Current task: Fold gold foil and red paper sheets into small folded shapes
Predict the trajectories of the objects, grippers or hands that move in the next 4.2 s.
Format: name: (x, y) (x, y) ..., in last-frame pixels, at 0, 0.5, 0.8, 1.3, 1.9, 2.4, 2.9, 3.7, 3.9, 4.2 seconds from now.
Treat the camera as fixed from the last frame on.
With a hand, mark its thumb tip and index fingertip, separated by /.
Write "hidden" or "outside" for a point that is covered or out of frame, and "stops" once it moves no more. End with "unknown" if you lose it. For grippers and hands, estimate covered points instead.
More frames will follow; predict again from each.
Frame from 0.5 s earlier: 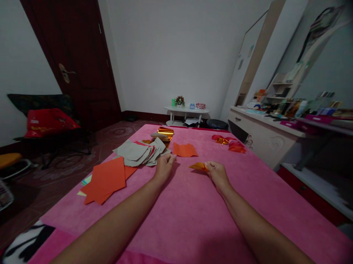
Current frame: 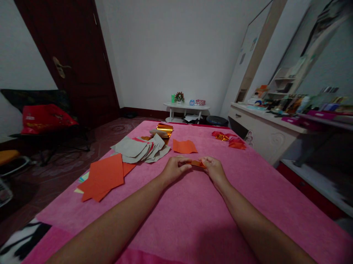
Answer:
left hand: (192, 166)/(194, 161) (187, 163)/(192, 161) (187, 159)/(189, 160) (187, 166)/(192, 164) (186, 162)/(182, 167) (186, 160)/(182, 167) (188, 161)/(185, 170) (187, 158)/(184, 170) (189, 162)/(185, 172) (187, 156)/(184, 171)
right hand: (202, 159)/(199, 161) (200, 160)/(198, 164) (194, 163)/(194, 162) (198, 165)/(196, 164) (200, 162)/(199, 167) (199, 163)/(201, 167) (200, 163)/(201, 167) (201, 162)/(201, 168) (199, 163)/(199, 169) (204, 162)/(202, 169)

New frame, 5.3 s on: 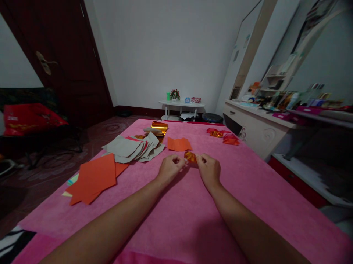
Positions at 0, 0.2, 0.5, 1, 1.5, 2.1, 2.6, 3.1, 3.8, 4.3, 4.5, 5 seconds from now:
small gold foil piece: (190, 157) (192, 157) (189, 157) (189, 159) (217, 134) (213, 135) (218, 135) stops
creased red-orange paper sheet: (179, 144) (179, 144) (179, 144) (179, 144) (179, 144) (179, 144) (180, 145) (189, 151) (184, 161) (188, 161) (188, 163) (185, 163)
right hand: (199, 155)/(198, 163) (199, 155)/(197, 159) (197, 156)/(193, 155) (198, 157)/(194, 156) (225, 135)/(224, 133) (214, 138)/(211, 133) (193, 146)/(185, 144) (200, 147)/(199, 141) (198, 149)/(191, 152) (198, 154)/(193, 154) (198, 156)/(193, 158) (202, 146)/(197, 141)

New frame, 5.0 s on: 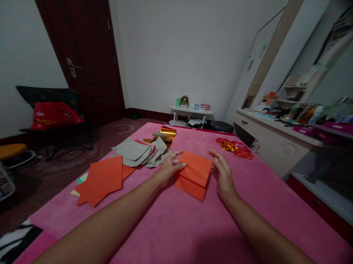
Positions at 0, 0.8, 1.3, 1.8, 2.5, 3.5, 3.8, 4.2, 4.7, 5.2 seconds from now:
creased red-orange paper sheet: (194, 175) (200, 157) (193, 167) (197, 170) (199, 171) (190, 164) (194, 164) (192, 164) (199, 160) (199, 157)
left hand: (187, 165)/(185, 153) (185, 158)/(189, 164) (191, 165)/(189, 165) (186, 158)/(192, 162) (193, 166)/(189, 154) (182, 155)/(186, 156) (186, 157)/(189, 158) (186, 157)/(190, 158) (181, 152)/(182, 156) (190, 159)/(194, 165)
right hand: (213, 158)/(208, 152) (208, 161)/(210, 158) (205, 159)/(204, 159) (203, 163)/(204, 163) (204, 160)/(206, 164) (200, 166)/(201, 154) (202, 163)/(202, 154) (202, 165)/(200, 157) (208, 161)/(206, 160) (208, 164)/(205, 163)

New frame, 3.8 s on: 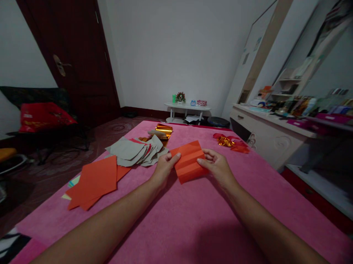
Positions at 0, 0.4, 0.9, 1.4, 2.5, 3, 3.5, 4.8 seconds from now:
creased red-orange paper sheet: (190, 161) (188, 161) (195, 157) (194, 153) (190, 158) (187, 157) (186, 157) (190, 158)
left hand: (181, 154)/(185, 155) (181, 155)/(186, 155) (176, 149)/(178, 153) (186, 156)/(190, 162) (184, 162)/(183, 157) (174, 151)/(177, 153) (180, 159)/(179, 156) (183, 153)/(181, 150)
right hand: (198, 159)/(198, 151) (198, 161)/(196, 153) (204, 157)/(202, 157) (204, 160)/(201, 160) (203, 160)/(197, 161) (197, 166)/(194, 164) (196, 171)/(198, 174) (203, 154)/(205, 157)

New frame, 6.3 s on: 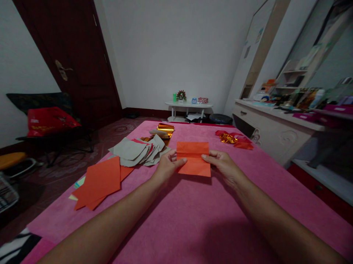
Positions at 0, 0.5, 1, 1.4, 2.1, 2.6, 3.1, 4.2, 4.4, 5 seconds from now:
creased red-orange paper sheet: (194, 158) (193, 161) (195, 167) (194, 162) (195, 160) (190, 154) (191, 154) (191, 156) (191, 154) (191, 166)
left hand: (189, 159)/(187, 151) (191, 161)/(189, 155) (190, 164)/(189, 157) (187, 158)/(188, 157) (186, 157)/(178, 153) (181, 156)/(182, 152) (189, 159)/(185, 156) (185, 160)/(180, 146) stops
right hand: (201, 157)/(200, 156) (202, 154)/(197, 155) (201, 161)/(206, 164) (203, 156)/(204, 158) (206, 155)/(212, 154) (200, 161)/(199, 156) (201, 158)/(202, 157) (205, 163)/(199, 155) (207, 159)/(203, 148) (203, 167)/(194, 168)

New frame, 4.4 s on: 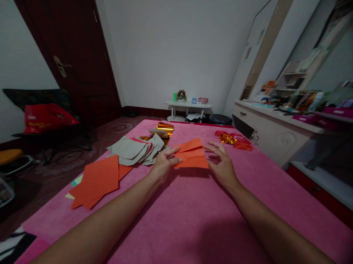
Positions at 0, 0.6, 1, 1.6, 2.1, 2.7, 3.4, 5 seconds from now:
creased red-orange paper sheet: (191, 154) (191, 166) (190, 165) (187, 161) (188, 158) (197, 160) (191, 160) (199, 167)
left hand: (184, 160)/(180, 147) (185, 162)/(180, 148) (181, 153)/(185, 154) (185, 158)/(184, 153) (186, 161)/(183, 153) (181, 153)/(179, 144) (186, 157)/(188, 165) (194, 171)/(191, 177)
right hand: (207, 159)/(204, 148) (203, 167)/(194, 167) (201, 169)/(194, 170) (200, 162)/(199, 166) (202, 159)/(203, 160) (208, 157)/(210, 162) (198, 162)/(198, 161) (208, 167)/(212, 177)

